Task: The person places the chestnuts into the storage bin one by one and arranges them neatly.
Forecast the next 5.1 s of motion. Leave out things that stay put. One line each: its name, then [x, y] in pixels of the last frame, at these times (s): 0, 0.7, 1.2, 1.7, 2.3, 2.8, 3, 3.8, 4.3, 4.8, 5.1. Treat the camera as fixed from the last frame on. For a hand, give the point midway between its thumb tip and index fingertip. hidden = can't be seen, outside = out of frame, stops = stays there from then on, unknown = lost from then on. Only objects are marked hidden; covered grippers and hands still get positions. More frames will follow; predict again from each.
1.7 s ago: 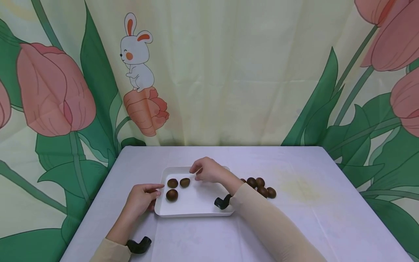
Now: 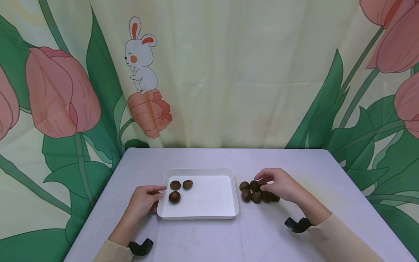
brown chestnut: [275, 197] [275, 197] [275, 196] [276, 196] [276, 195] [266, 182] [256, 179] [214, 180] [196, 183] [189, 191] [185, 205]
right hand: [261, 185] [277, 193] [276, 196] [276, 197] [278, 195] [267, 183] [257, 180] [216, 181] [197, 185] [190, 192] [192, 193]

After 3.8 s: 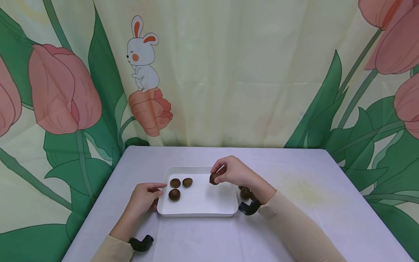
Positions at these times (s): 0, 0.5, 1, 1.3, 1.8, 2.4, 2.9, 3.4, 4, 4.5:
brown chestnut: [214, 178] [196, 181] [189, 189] [184, 203] [169, 208] [169, 208] [169, 208] [168, 208] [174, 195] [187, 192]
right hand: [215, 179] [196, 182] [190, 190] [191, 190] [182, 200] [170, 209] [170, 209] [169, 208] [177, 197] [189, 195]

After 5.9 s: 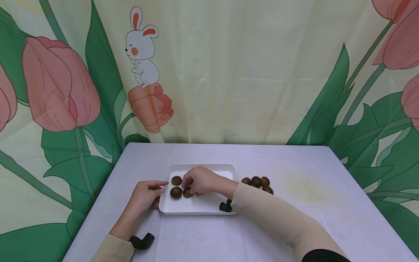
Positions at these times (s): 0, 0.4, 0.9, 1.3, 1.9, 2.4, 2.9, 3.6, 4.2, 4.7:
brown chestnut: [264, 181] [264, 181] [264, 181] [264, 181] [264, 181] [264, 181] [264, 181] [266, 182] [266, 177] [256, 170]
right hand: [190, 192] [188, 189] [196, 181] [210, 178] [242, 174] [263, 172] [268, 178] [267, 181] [267, 178] [257, 171]

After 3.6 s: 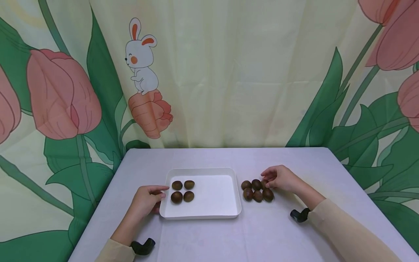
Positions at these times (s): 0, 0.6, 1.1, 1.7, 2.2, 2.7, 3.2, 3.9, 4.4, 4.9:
brown chestnut: [265, 184] [265, 180] [255, 173] [231, 173] [212, 174] [202, 180] [201, 185] stops
right hand: [266, 183] [266, 180] [256, 173] [232, 174] [214, 175] [204, 182] [201, 187] [202, 185] [202, 183] [206, 172]

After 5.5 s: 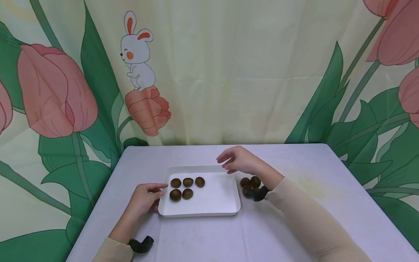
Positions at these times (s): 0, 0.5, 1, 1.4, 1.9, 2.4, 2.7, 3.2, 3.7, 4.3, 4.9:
brown chestnut: [267, 191] [267, 191] [267, 191] [267, 191] [267, 192] [268, 193] [268, 193] [261, 186] [248, 182] [225, 181] [208, 187]
right hand: [223, 165] [244, 165] [260, 175] [269, 184] [268, 190] [269, 192] [269, 192] [262, 186] [248, 182] [227, 181] [209, 188]

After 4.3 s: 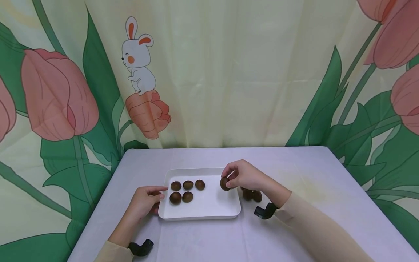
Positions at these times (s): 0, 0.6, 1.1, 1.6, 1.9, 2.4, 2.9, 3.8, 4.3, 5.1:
brown chestnut: [225, 183] [208, 189] [203, 192] [203, 196] [203, 197] [202, 196] [198, 198] stops
right hand: [227, 183] [209, 190] [203, 194] [202, 197] [203, 198] [202, 197] [203, 194] [200, 198] [201, 194] [210, 189]

